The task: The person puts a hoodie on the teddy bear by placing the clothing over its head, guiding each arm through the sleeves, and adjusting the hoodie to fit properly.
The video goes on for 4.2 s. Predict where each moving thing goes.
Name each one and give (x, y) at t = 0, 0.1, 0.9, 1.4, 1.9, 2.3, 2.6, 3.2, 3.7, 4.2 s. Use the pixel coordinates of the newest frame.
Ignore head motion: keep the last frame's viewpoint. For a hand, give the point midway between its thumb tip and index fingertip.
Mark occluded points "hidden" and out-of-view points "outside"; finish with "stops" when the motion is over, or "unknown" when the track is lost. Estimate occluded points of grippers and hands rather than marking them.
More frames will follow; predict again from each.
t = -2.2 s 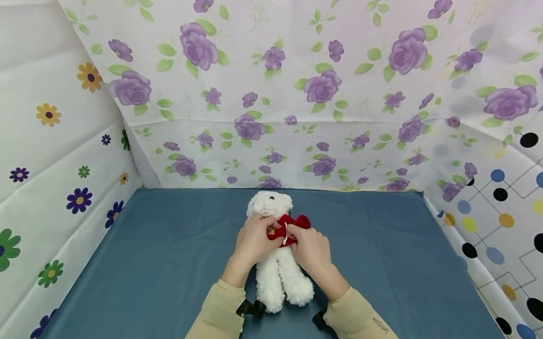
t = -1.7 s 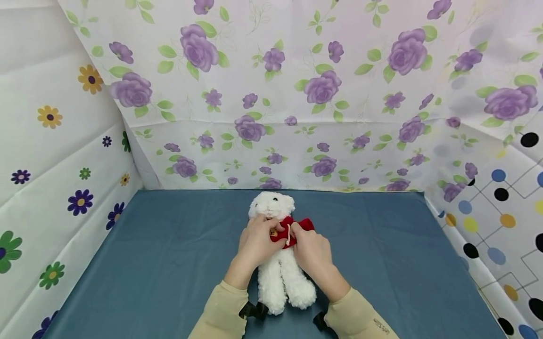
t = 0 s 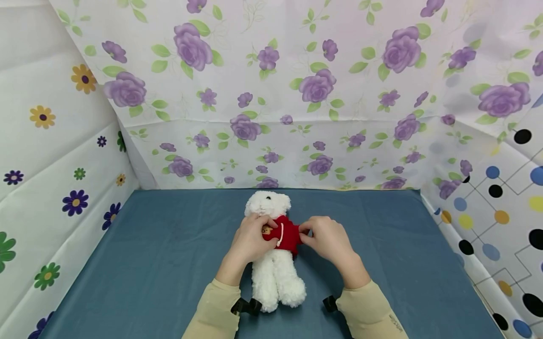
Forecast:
small red hoodie: (283, 234) (283, 233) (283, 234) (282, 233) (283, 234) (282, 234) (282, 234) (278, 228) (274, 226) (274, 225)
left hand: (273, 233) (273, 233) (275, 231) (275, 230) (275, 231) (275, 231) (275, 231) (267, 223) (251, 231) (257, 234)
right hand: (295, 233) (297, 229) (298, 227) (298, 227) (298, 225) (305, 213) (298, 229) (286, 223) (282, 233) (282, 231)

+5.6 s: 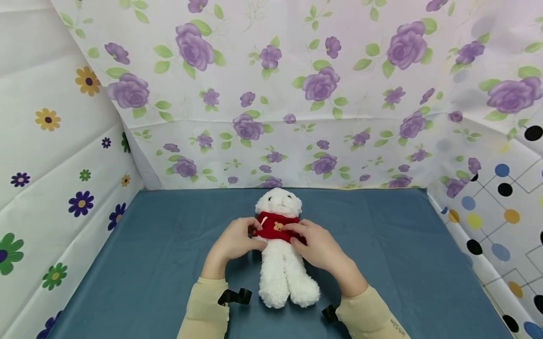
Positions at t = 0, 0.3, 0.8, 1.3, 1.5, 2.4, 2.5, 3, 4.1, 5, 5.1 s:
left hand: (262, 237) (257, 236) (253, 234) (252, 227) (250, 228) (249, 230) (247, 231) (247, 226) (253, 228) stops

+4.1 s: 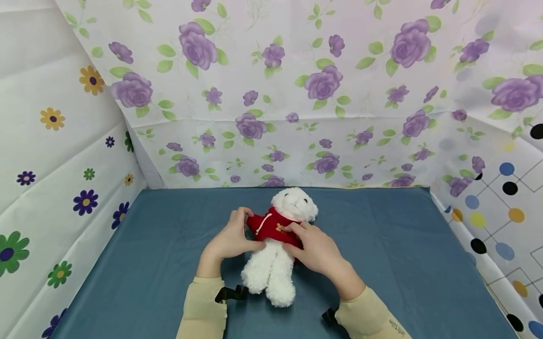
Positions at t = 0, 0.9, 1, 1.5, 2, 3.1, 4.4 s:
left hand: (256, 227) (257, 222) (258, 224) (252, 229) (251, 230) (249, 222) (267, 239)

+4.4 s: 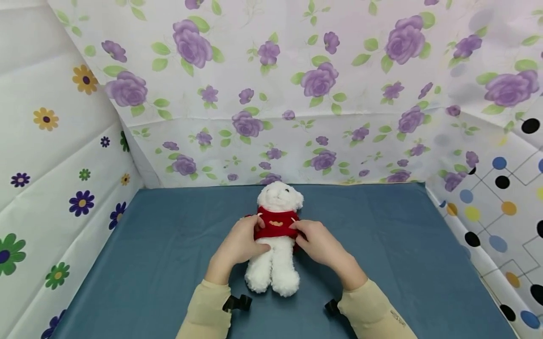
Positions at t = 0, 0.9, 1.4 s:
right hand: (288, 232) (292, 241) (294, 245)

